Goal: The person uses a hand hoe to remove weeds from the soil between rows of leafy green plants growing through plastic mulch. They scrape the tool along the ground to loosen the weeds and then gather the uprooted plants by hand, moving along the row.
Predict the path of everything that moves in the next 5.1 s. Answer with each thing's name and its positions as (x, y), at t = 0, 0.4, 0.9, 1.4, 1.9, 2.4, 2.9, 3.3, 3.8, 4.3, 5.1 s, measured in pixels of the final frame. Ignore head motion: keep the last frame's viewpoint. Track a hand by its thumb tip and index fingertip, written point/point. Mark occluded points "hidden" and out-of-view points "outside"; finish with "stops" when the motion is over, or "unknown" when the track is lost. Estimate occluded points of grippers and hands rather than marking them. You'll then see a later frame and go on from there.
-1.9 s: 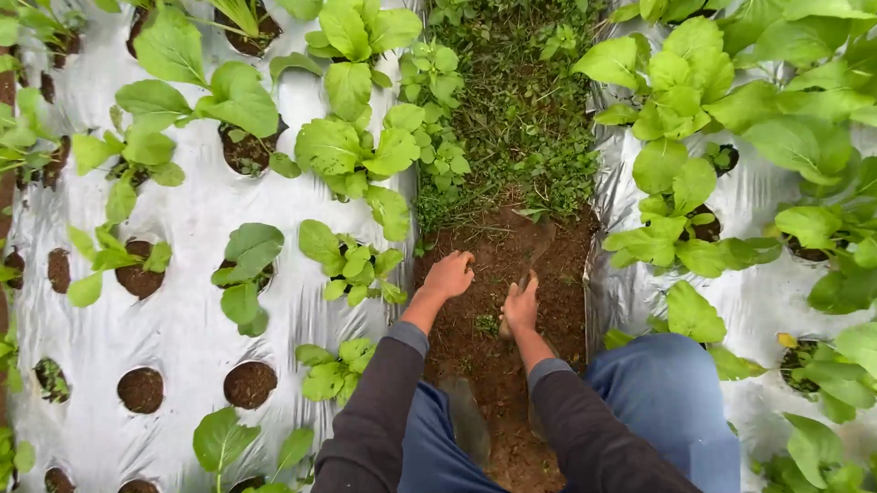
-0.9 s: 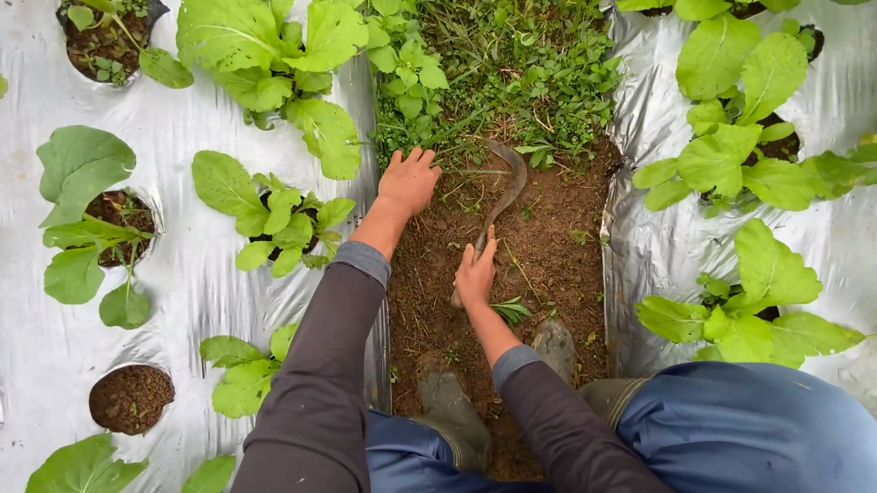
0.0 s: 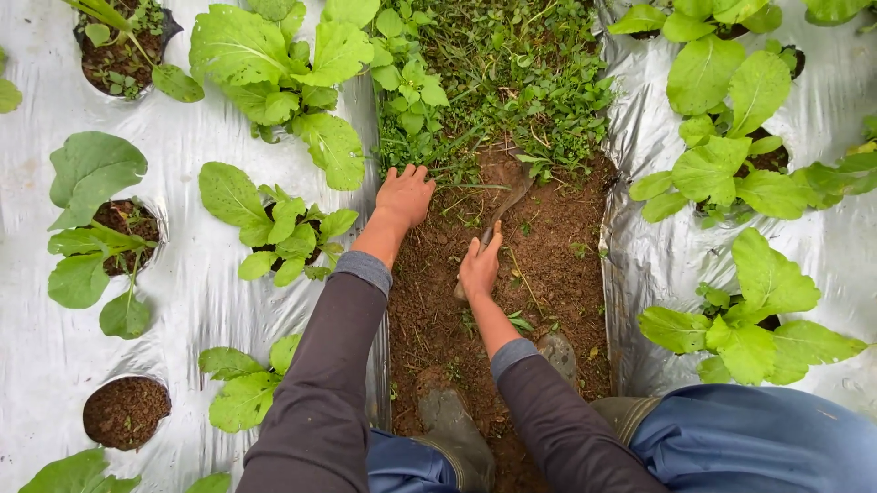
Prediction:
curved sickle with wooden handle: (503, 208) (498, 207) (503, 217) (491, 218) (468, 228) (481, 223) (465, 232) (467, 237) (462, 230) (468, 214) (472, 202)
left hand: (422, 195)/(429, 186) (424, 202)/(428, 185) (422, 203)/(426, 183) (424, 201)/(426, 181) (421, 199)/(421, 179) (403, 207)/(410, 191) (380, 216)/(393, 194) (377, 218)/(390, 190) (373, 209)/(387, 183) stops
right hand: (476, 241)/(496, 227) (474, 242)/(495, 224) (479, 254)/(496, 240) (468, 255)/(457, 266) (447, 264)/(435, 276) (457, 254)/(447, 267) (444, 263)/(436, 276) (441, 271)/(435, 286) (439, 260)/(430, 274) (444, 243)/(436, 257) (453, 227)/(446, 241)

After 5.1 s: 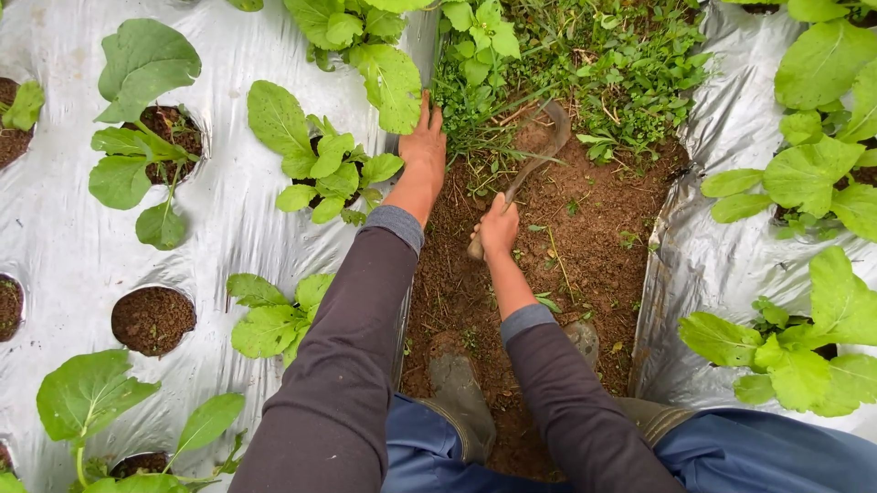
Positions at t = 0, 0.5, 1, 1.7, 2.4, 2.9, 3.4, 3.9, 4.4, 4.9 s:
curved sickle with wooden handle: (526, 171) (511, 178) (507, 183) (482, 203) (502, 161) (485, 175) (480, 185) (469, 198) (465, 208) (468, 206)
left hand: (418, 164)/(437, 136) (414, 153)/(443, 129) (421, 161)/(441, 130) (412, 165)/(433, 139) (413, 155)/(442, 131) (412, 156)/(440, 125) (402, 147)/(445, 111) stops
right hand: (502, 195)/(490, 208) (490, 209)/(482, 222) (483, 215)/(475, 228) (462, 236)/(451, 252) (482, 186)/(474, 196) (467, 202)/(460, 217) (461, 215)/(454, 229) (449, 227)/(440, 239) (446, 238)/(438, 253) (451, 237)/(447, 253)

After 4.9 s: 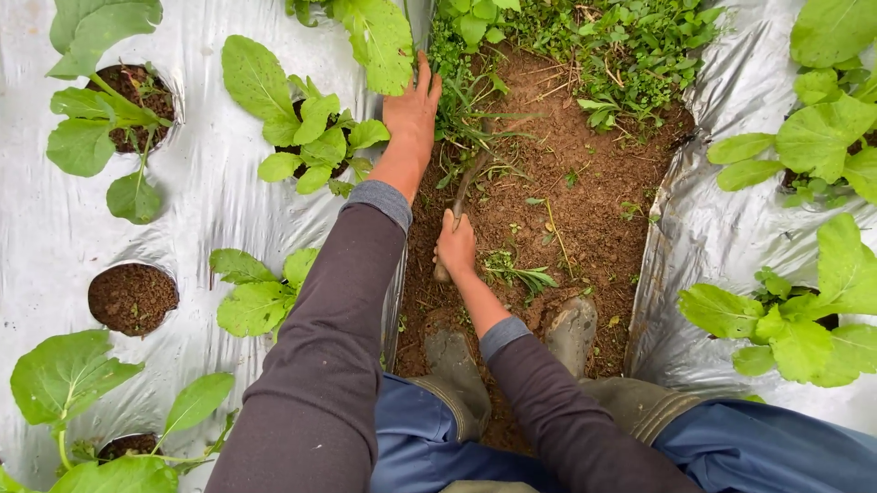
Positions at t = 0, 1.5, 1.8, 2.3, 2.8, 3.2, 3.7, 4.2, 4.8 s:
curved sickle with wooden handle: (467, 178) (455, 198) (450, 210) (506, 145) (474, 156) (453, 165) (458, 168) (463, 190) (457, 197)
left hand: (397, 121)/(438, 73) (458, 109)/(456, 107) (430, 106)/(422, 103) (477, 78)/(485, 64) (368, 90)/(411, 86) (363, 81)/(386, 70) (373, 92)/(411, 89) stops
right hand: (449, 211)/(446, 228) (447, 212)/(440, 222) (433, 241)/(428, 254) (480, 179)/(472, 192) (453, 192)/(445, 208) (437, 189)/(429, 202) (441, 201)/(438, 220) (444, 225)/(437, 242) (442, 226)/(438, 240)

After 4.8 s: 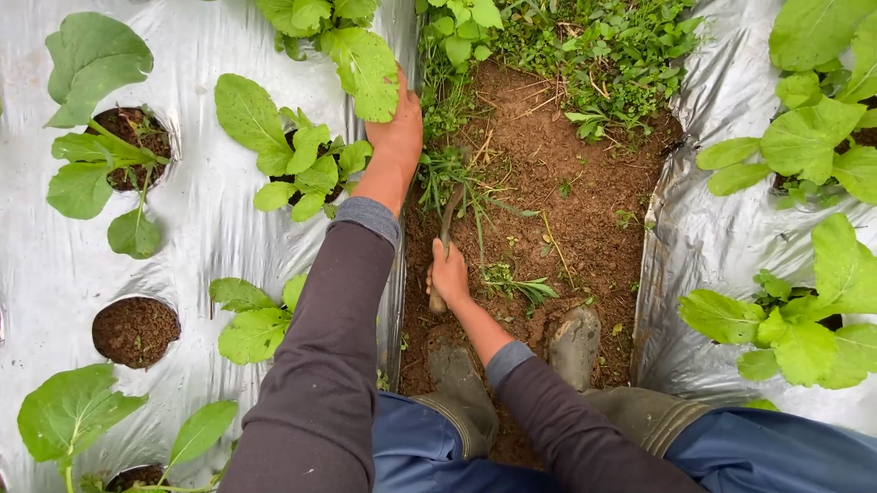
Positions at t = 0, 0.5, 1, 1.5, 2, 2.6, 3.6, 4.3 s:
curved sickle with wooden handle: (449, 212) (458, 226) (576, 72) (491, 146) (581, 78) (497, 173) (494, 171) (502, 178)
left hand: (359, 116)/(397, 114) (357, 111)/(392, 110) (359, 117)/(406, 120) (347, 102)/(374, 111) (384, 125)/(425, 111) (344, 92)/(369, 99) (355, 98)/(377, 112) (361, 99)/(379, 99)
right hand: (436, 241)/(432, 255) (443, 262)/(438, 279) (604, 118)/(616, 136) (527, 172)/(552, 177) (596, 132)/(617, 157) (510, 217)/(518, 237) (509, 212)/(517, 234) (522, 220)/(536, 241)

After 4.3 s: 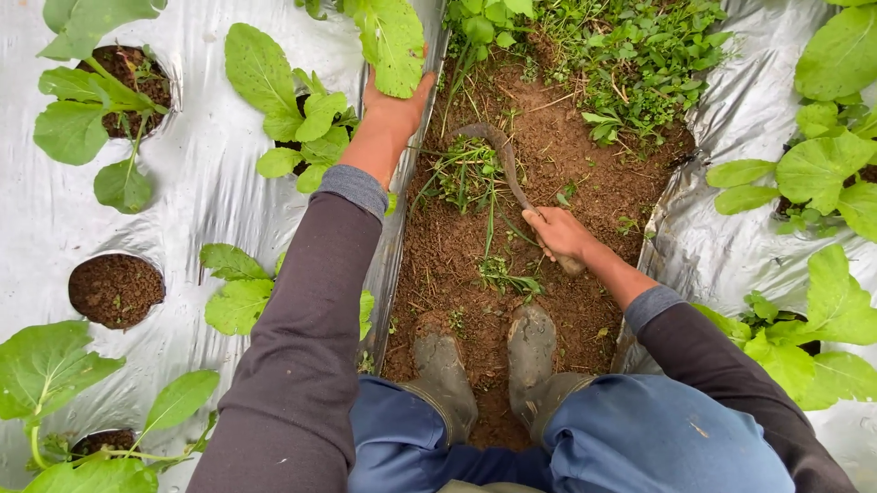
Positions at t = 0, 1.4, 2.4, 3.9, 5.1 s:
curved sickle with wooden handle: (510, 170) (521, 146) (508, 82) (497, 101) (528, 92)
left hand: (375, 69)/(393, 71) (371, 88)/(406, 87) (398, 121)/(425, 66) (382, 134)/(416, 80) (383, 130)/(418, 73)
right hand: (525, 215)/(536, 236) (525, 198)/(521, 214) (484, 122)/(473, 143) (482, 141)/(477, 158) (509, 141)/(506, 158)

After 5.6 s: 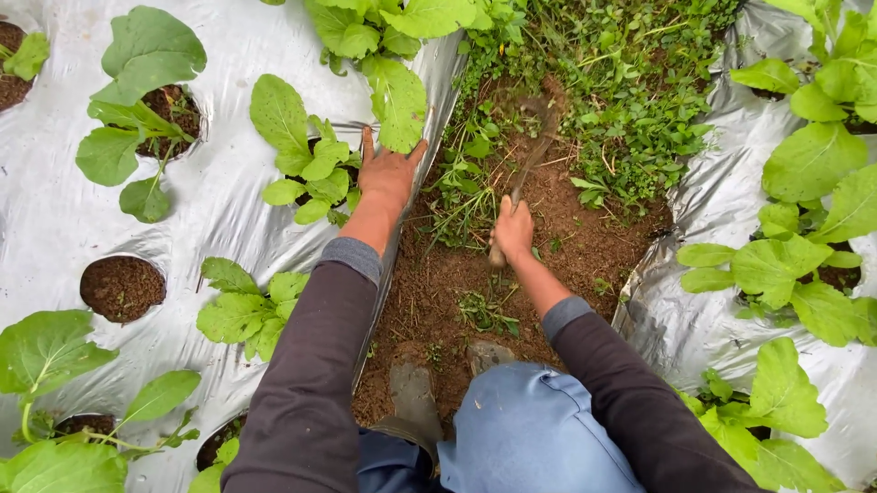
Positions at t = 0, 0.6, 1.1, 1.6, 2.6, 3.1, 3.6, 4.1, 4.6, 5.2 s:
curved sickle with wooden handle: (530, 162) (525, 152) (520, 136) (512, 160) (495, 225) (523, 184) (512, 209) (508, 176) (553, 156) (523, 207)
right hand: (506, 200)/(501, 212) (497, 186)/(488, 199) (493, 179)/(485, 194) (488, 193)/(478, 207) (486, 266)/(484, 283) (507, 227)/(504, 242) (499, 252)/(495, 268) (493, 221)/(490, 237) (535, 207)/(534, 221) (516, 255)/(514, 272)

